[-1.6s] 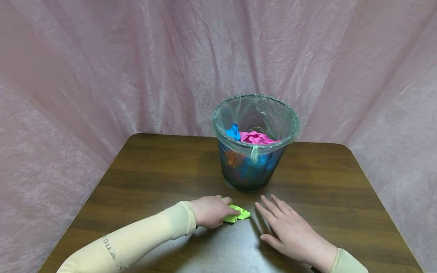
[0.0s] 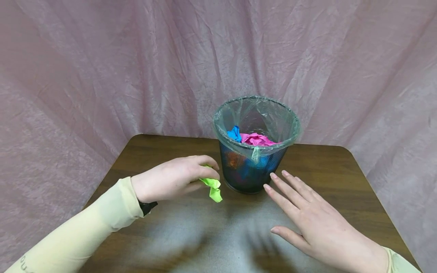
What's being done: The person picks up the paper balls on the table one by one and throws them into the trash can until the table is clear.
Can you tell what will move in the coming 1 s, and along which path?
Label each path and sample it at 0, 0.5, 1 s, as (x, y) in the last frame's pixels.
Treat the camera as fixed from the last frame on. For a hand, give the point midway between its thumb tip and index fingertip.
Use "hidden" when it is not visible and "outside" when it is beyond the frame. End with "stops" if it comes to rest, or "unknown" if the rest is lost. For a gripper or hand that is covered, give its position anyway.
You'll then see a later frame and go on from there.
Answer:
crumpled lime green paper ball: (213, 188) (217, 163) (230, 129)
left hand: (212, 187) (214, 160) (227, 128)
right hand: (265, 206) (271, 186) (276, 161)

